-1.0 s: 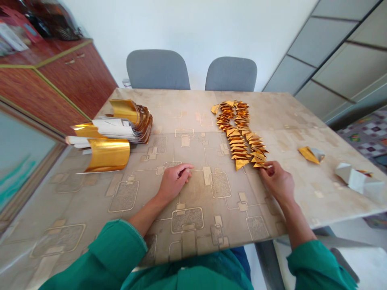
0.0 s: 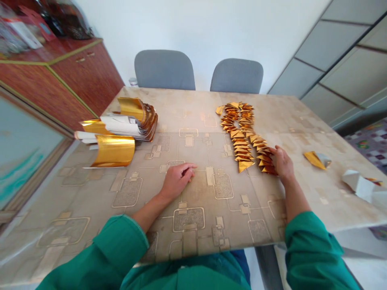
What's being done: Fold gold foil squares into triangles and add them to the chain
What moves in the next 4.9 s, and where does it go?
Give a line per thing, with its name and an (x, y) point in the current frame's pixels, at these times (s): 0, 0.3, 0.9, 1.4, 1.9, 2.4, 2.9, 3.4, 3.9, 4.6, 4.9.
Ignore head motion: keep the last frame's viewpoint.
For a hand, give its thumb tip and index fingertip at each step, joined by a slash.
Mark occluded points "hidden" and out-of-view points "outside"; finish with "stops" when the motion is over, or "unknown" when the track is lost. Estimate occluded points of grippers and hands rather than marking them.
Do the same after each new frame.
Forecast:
gold foil sheet with white back: (131, 107) (131, 107) (131, 107) (131, 107) (131, 107) (131, 107) (131, 107) (131, 107) (131, 105) (132, 107) (131, 94)
left hand: (191, 169)/(197, 168) (191, 169)/(197, 169) (192, 169)/(197, 169) (192, 170)/(197, 169) (191, 170)/(197, 169) (191, 170)/(197, 169) (191, 170)/(197, 169) (190, 167)/(197, 166) (128, 101)/(126, 91) (133, 101)/(127, 104) (121, 80)/(116, 80)
right hand: (279, 148)/(271, 149) (279, 147)/(272, 145) (267, 177)/(264, 172) (264, 170)/(262, 165) (259, 165)/(264, 153) (263, 164)/(260, 158) (266, 161)/(260, 157) (290, 156)/(279, 153) (253, 152)/(245, 156) (243, 153)/(237, 158) (242, 154)/(235, 158)

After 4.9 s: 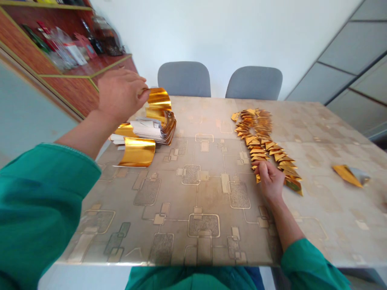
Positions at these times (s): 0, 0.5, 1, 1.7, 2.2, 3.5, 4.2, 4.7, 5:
gold foil sheet with white back: (158, 102) (204, 187) (217, 193) (212, 185) (212, 184) (211, 183) (211, 183) (208, 181) (208, 182)
left hand: (152, 90)/(147, 90) (212, 208)/(211, 207) (216, 192)/(216, 190) (222, 223)/(221, 194) (222, 222)/(220, 193) (216, 219)/(218, 194) (215, 218)/(218, 194) (215, 216)/(218, 193) (211, 221)/(218, 193)
right hand: (261, 163)/(252, 166) (246, 169)/(240, 174) (221, 184)/(219, 188) (217, 179)/(220, 182) (218, 178)/(220, 180) (235, 173)/(235, 176) (236, 169)/(238, 177) (216, 181)/(216, 186) (217, 181)/(215, 182)

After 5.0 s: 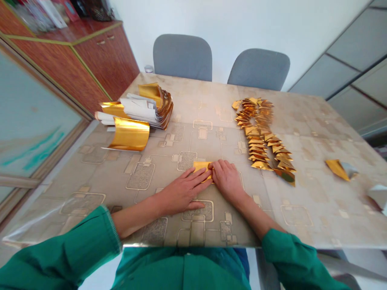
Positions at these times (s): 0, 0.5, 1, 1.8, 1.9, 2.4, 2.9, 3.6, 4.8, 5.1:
left hand: (205, 206)/(213, 180) (193, 206)/(202, 184) (194, 202)/(202, 184) (200, 175)/(199, 177) (201, 177)/(199, 177) (200, 169)/(201, 169) (200, 165)/(201, 166) (200, 165)/(201, 164) (207, 199)/(208, 171) (204, 198)/(206, 172)
right hand: (213, 169)/(211, 170) (213, 169)/(211, 170) (215, 178)/(215, 172) (212, 176)/(210, 177) (213, 175)/(210, 177) (212, 169)/(211, 173) (210, 165)/(213, 168) (209, 163)/(214, 167) (209, 167)/(213, 159) (217, 168)/(220, 158)

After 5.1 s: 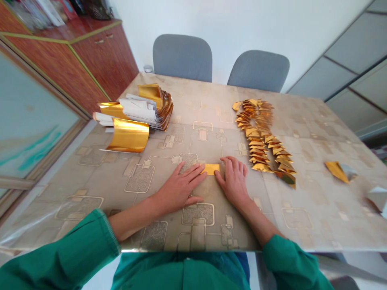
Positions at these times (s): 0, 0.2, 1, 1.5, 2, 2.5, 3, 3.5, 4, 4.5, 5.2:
gold foil sheet with white back: (210, 169) (209, 169) (208, 169) (207, 167) (206, 165) (203, 165) (206, 165) (205, 165) (209, 165) stops
left hand: (205, 201)/(207, 175) (199, 198)/(204, 174) (202, 173)/(205, 165) (201, 173)/(201, 172) (198, 169)/(200, 168) (199, 177)/(204, 173) (198, 175)/(202, 173) (190, 179)/(195, 173) (200, 168)/(201, 164) (202, 166)/(203, 160) (200, 176)/(204, 170)
right hand: (218, 170)/(221, 160) (218, 170)/(221, 160) (217, 170)/(214, 165) (216, 172)/(214, 174) (212, 164)/(213, 160) (209, 168)/(211, 166) (217, 168)/(216, 165) (217, 168)/(216, 165) (219, 168)/(217, 165) stops

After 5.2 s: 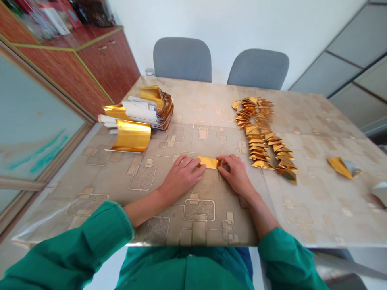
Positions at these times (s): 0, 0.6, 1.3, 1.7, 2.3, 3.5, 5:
left hand: (200, 173)/(204, 168) (199, 169)/(204, 162) (200, 166)/(199, 166) (201, 171)/(200, 172) (198, 170)/(195, 169) (197, 167)/(192, 166) (202, 178)/(205, 173)
right hand: (220, 167)/(216, 160) (215, 167)/(213, 162) (214, 167)/(211, 157) (210, 175)/(207, 162) (213, 168)/(213, 172) (215, 166)/(216, 169) (212, 166)/(210, 165)

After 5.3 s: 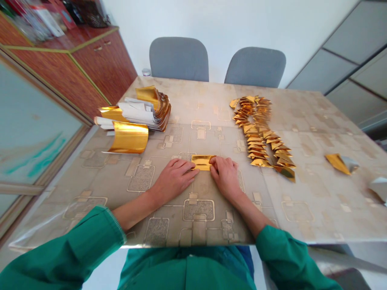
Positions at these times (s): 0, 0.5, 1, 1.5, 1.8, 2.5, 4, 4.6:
gold foil sheet with white back: (203, 163) (203, 162) (205, 163) (204, 162) (203, 163) (203, 163) (206, 172) (207, 171)
right hand: (213, 166)/(210, 165) (208, 166)/(210, 165) (218, 169)/(213, 166) (209, 166)/(210, 167) (213, 165)/(212, 167) (218, 165)/(214, 157) (213, 176)/(208, 174) (216, 179)/(208, 178)

